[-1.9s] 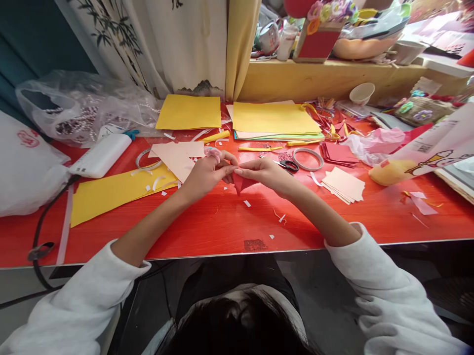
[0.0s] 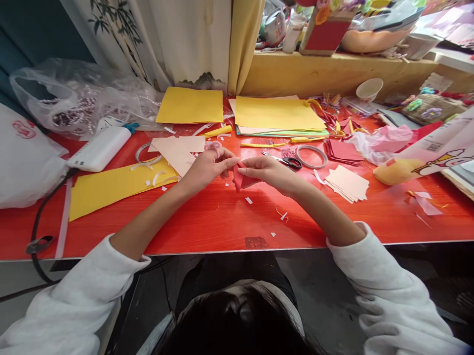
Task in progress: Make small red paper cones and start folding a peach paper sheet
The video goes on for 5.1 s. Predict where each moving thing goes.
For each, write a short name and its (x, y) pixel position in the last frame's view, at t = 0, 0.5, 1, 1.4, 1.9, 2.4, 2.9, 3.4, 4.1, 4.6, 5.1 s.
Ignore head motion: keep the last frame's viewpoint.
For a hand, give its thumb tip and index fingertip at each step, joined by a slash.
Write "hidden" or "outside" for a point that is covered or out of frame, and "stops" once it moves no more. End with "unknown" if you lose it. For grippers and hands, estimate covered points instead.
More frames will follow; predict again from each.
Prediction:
small folded red paper: (243, 179) (240, 172) (243, 179) (238, 177) (239, 175) (238, 177) (243, 167) (249, 157) (248, 169) (252, 158) (253, 165)
left hand: (242, 160)/(237, 164) (239, 162)/(241, 158) (239, 156)/(237, 165) (236, 156)/(232, 168) (236, 162)/(239, 160) (235, 162)/(239, 162) (235, 160)/(232, 159) (239, 160)/(239, 154) (236, 163)/(243, 161) stops
right hand: (234, 169)/(236, 178) (240, 158)/(232, 170) (236, 165)/(238, 176) (236, 165)/(236, 177) (238, 165)/(235, 173) (235, 171)/(238, 177) (242, 159)/(240, 155) (242, 167)/(238, 161) (243, 156)/(238, 164) (243, 163)/(240, 159) (245, 155)/(244, 159)

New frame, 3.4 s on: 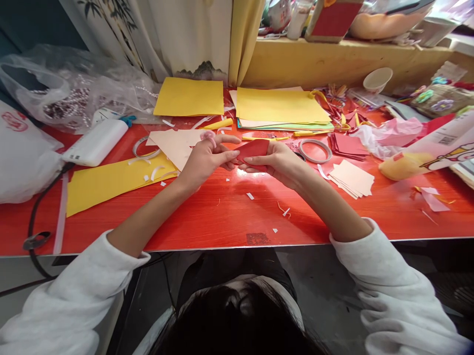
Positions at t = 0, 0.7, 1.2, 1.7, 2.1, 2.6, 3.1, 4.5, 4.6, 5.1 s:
small folded red paper: (252, 151) (250, 163) (254, 152) (255, 159) (252, 148) (249, 145) (248, 142) (236, 144) stops
left hand: (241, 154)/(241, 148) (237, 157)/(245, 155) (241, 153)/(245, 152) (242, 153)/(244, 152) (237, 150)/(237, 152) (239, 151)/(235, 156) (248, 162)/(237, 169) (243, 149)/(233, 159) stops
right hand: (244, 161)/(240, 155) (245, 150)/(240, 158) (246, 157)/(242, 152) (247, 148)/(246, 153) (243, 155)/(242, 150) (242, 155)/(247, 146) (241, 150)/(246, 158) (237, 150)/(237, 164) (236, 151)/(237, 166) (232, 160)/(234, 168)

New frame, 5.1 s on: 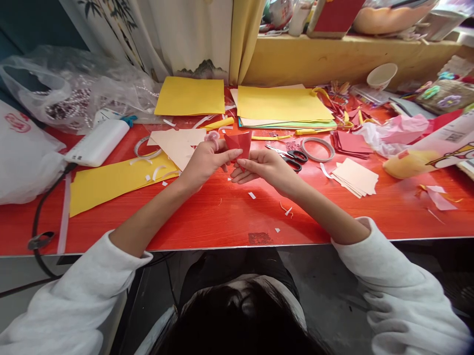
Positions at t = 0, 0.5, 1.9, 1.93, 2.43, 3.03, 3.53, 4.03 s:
small folded red paper: (238, 143) (236, 143) (232, 145) (232, 145) (234, 157) (226, 175) (228, 176) (232, 169)
left hand: (246, 151)/(235, 161) (245, 152)/(232, 163) (244, 151)/(236, 157) (244, 151)/(238, 156) (240, 144)/(237, 159) (242, 150)/(241, 147) (241, 162)/(230, 172) (240, 178)/(228, 177)
right hand: (234, 159)/(235, 167) (233, 164)/(237, 170) (233, 172)/(244, 177) (233, 172)/(244, 177) (234, 175)/(243, 180) (237, 191)/(250, 193) (242, 191)/(254, 192) (247, 189)/(256, 193)

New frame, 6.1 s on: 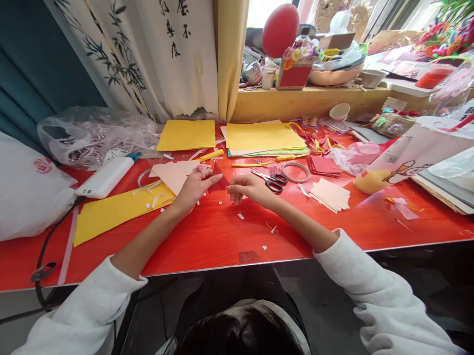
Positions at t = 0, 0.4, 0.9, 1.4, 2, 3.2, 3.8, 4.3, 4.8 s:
small folded red paper: (218, 178) (215, 177) (221, 178) (219, 175) (222, 174) (227, 179) (232, 173) (228, 174) (227, 175)
left hand: (224, 175)/(222, 183) (222, 175)/(218, 183) (229, 182)/(226, 188) (227, 184)/(228, 181) (226, 184)/(224, 173) (231, 192)/(233, 180) (224, 186)/(229, 183) (226, 182)/(226, 186) (227, 179)/(223, 182)
right hand: (224, 189)/(230, 194) (229, 188)/(221, 185) (228, 182)/(229, 187) (228, 185)/(224, 187) (231, 185)/(224, 187) (225, 182)/(229, 173) (232, 175)/(228, 174) (226, 187)/(223, 181) (228, 185)/(225, 186)

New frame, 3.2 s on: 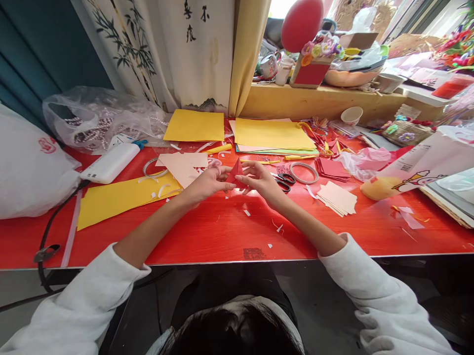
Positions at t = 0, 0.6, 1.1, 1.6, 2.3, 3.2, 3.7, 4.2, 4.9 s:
left hand: (241, 187)/(243, 175) (235, 181)/(240, 178) (238, 177)/(236, 181) (238, 174)/(233, 177) (237, 173)/(235, 175) (240, 174)/(227, 186) (239, 176)/(225, 189) (238, 175)/(224, 187) (240, 175)/(227, 186)
right hand: (236, 177)/(240, 168) (244, 170)/(239, 169) (238, 181)/(234, 175) (238, 180)/(235, 180) (237, 177)/(234, 181) (235, 180)/(238, 175) (234, 184)/(237, 178) (232, 186)/(234, 188) (231, 186)/(233, 189)

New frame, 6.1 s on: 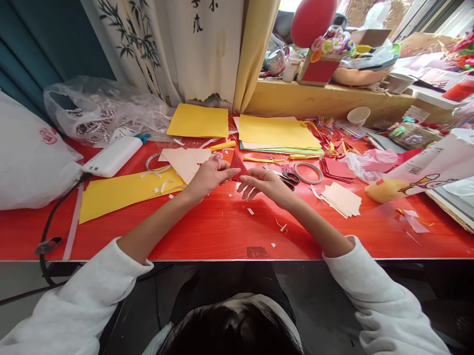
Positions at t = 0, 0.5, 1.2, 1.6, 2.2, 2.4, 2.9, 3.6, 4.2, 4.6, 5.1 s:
small folded red paper: (238, 166) (243, 169) (236, 165) (239, 164) (242, 163) (241, 163) (243, 165) (243, 165) (246, 165) (251, 167) (245, 172)
left hand: (243, 169)/(227, 180) (243, 172)/(233, 181) (240, 165)/(228, 178) (244, 167)/(241, 172) (244, 172)/(247, 160) (246, 173)/(248, 160) (249, 177)/(251, 161) (244, 168)/(251, 158) (241, 175)/(248, 160) (244, 167)/(245, 162) (244, 170)/(244, 168)
right hand: (240, 177)/(237, 178) (238, 181)/(240, 186) (242, 185)/(239, 173) (248, 177)/(241, 175) (251, 176)/(246, 176) (250, 173)/(246, 177) (248, 169)/(248, 174) (246, 169)/(248, 164) (245, 170)/(245, 175) (242, 171)/(239, 180) (249, 165)/(245, 172)

